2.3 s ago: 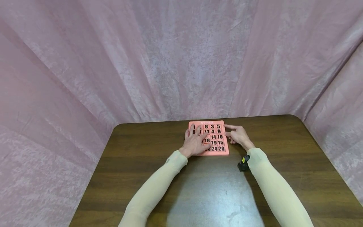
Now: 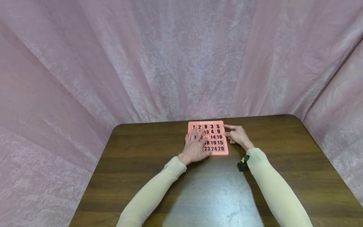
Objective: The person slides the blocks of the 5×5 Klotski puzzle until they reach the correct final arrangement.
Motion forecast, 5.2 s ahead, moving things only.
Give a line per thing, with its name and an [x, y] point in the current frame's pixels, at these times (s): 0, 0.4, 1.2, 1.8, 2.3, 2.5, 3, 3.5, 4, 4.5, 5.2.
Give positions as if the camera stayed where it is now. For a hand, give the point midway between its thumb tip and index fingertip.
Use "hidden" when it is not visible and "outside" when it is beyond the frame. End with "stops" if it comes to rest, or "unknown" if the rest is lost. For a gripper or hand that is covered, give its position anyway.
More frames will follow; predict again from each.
left hand: [207, 143] [203, 142] [208, 142] [201, 136] [201, 136] [201, 138] [201, 141] [203, 143] [202, 143] [201, 133] [201, 130]

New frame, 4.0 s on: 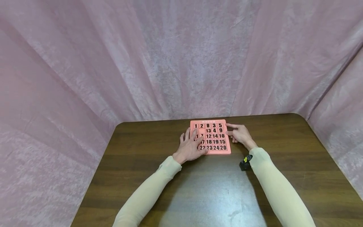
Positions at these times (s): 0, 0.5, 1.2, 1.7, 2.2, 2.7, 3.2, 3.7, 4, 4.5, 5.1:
left hand: [204, 142] [203, 132] [203, 129] [204, 131] [204, 136] [204, 136] [203, 133] [204, 133] [204, 131] [204, 130] [203, 137]

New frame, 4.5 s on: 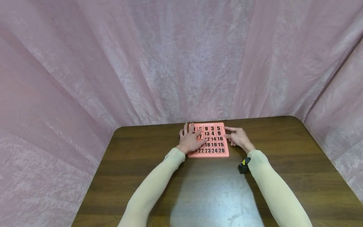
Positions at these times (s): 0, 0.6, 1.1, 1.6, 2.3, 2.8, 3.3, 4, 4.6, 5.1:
left hand: [202, 133] [202, 140] [201, 141] [202, 139] [208, 143] [203, 143] [203, 141] [208, 138] [209, 142] [209, 143]

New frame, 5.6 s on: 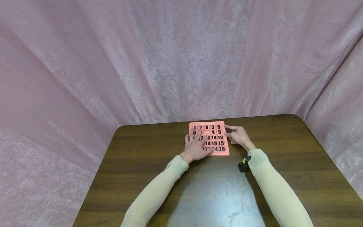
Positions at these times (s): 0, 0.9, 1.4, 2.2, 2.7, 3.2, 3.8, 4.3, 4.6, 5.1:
left hand: [209, 141] [208, 130] [209, 133] [212, 133] [214, 131] [213, 131] [209, 133] [215, 131] stops

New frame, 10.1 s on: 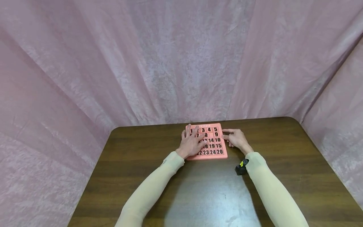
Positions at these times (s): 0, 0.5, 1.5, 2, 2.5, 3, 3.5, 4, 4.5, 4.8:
left hand: [204, 137] [208, 137] [201, 131] [197, 135] [199, 135] [203, 136] [203, 136] [197, 136] [193, 140] [195, 142]

